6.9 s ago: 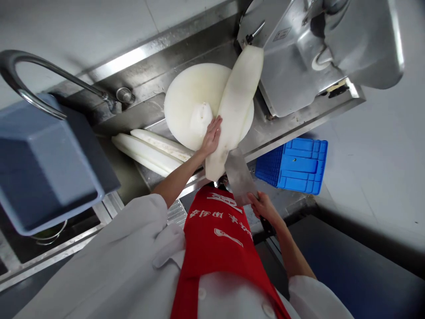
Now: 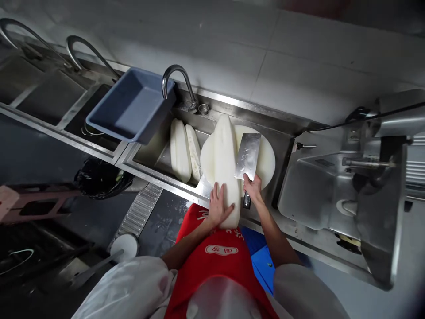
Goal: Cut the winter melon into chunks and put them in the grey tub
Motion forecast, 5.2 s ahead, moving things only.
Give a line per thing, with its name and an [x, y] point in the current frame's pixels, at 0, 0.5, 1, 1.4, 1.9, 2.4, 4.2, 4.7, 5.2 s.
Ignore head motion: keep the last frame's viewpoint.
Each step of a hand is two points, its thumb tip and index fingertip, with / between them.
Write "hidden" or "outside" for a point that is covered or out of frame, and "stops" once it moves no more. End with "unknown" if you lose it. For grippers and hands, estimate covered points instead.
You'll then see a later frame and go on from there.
steel cleaver with black handle: [248, 159] [241, 160] [240, 157] [239, 152] [238, 140] [237, 131] hidden [269, 208] [275, 208]
left hand: [234, 205]/[225, 184] [222, 176]/[216, 165] [222, 164]/[218, 153] unknown
right hand: [243, 172]/[246, 175] [237, 172]/[244, 176] [237, 169]/[242, 172] [236, 163]/[241, 166] [234, 150]/[236, 153] [234, 141]/[236, 145] unknown

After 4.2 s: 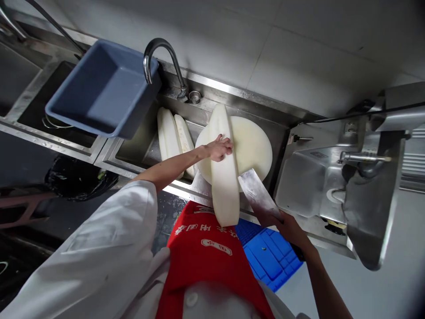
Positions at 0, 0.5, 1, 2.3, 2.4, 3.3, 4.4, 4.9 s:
steel cleaver with black handle: hidden [268, 202] [273, 202] [274, 204] [274, 202] [275, 207] hidden [239, 134]
white strip of melon pith: hidden hidden hidden [218, 148] [218, 148] [215, 128] [179, 150] [170, 166]
left hand: [221, 157]/[228, 158] [219, 175]/[228, 167] [224, 175]/[225, 170] [221, 158]/[223, 144] [223, 157]/[224, 144] [213, 129]/[216, 129] [185, 144]/[182, 143] [172, 159]/[172, 156]

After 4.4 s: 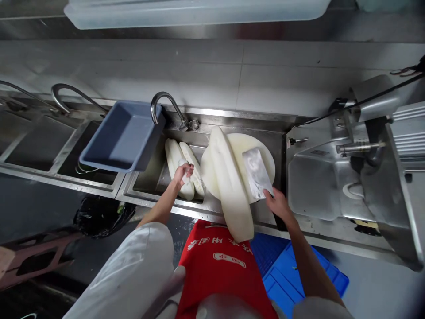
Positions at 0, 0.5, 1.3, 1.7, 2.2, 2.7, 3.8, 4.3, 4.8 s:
steel cleaver with black handle: hidden [237, 149] [236, 149] [242, 156] [266, 181] [272, 186] [265, 185] [259, 188] [252, 191]
white strip of melon pith: [187, 173] [183, 190] [183, 192] [187, 174] [206, 153] [221, 136] [165, 224] [89, 214] [89, 214]
left hand: [191, 167]/[188, 166] [181, 182]/[181, 179] [183, 186]/[183, 184] [192, 167]/[190, 168] unknown

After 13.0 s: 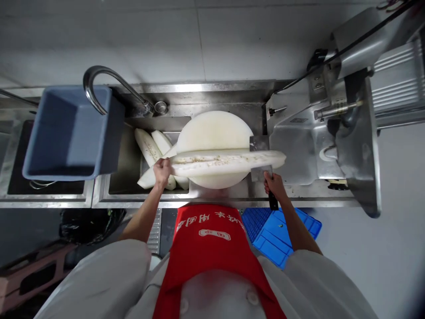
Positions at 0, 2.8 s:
steel cleaver with black handle: [262, 165] [222, 182]
left hand: [165, 159]/[166, 164] [174, 162]/[175, 162]
right hand: [261, 169]/[267, 177] [223, 185]/[225, 192]

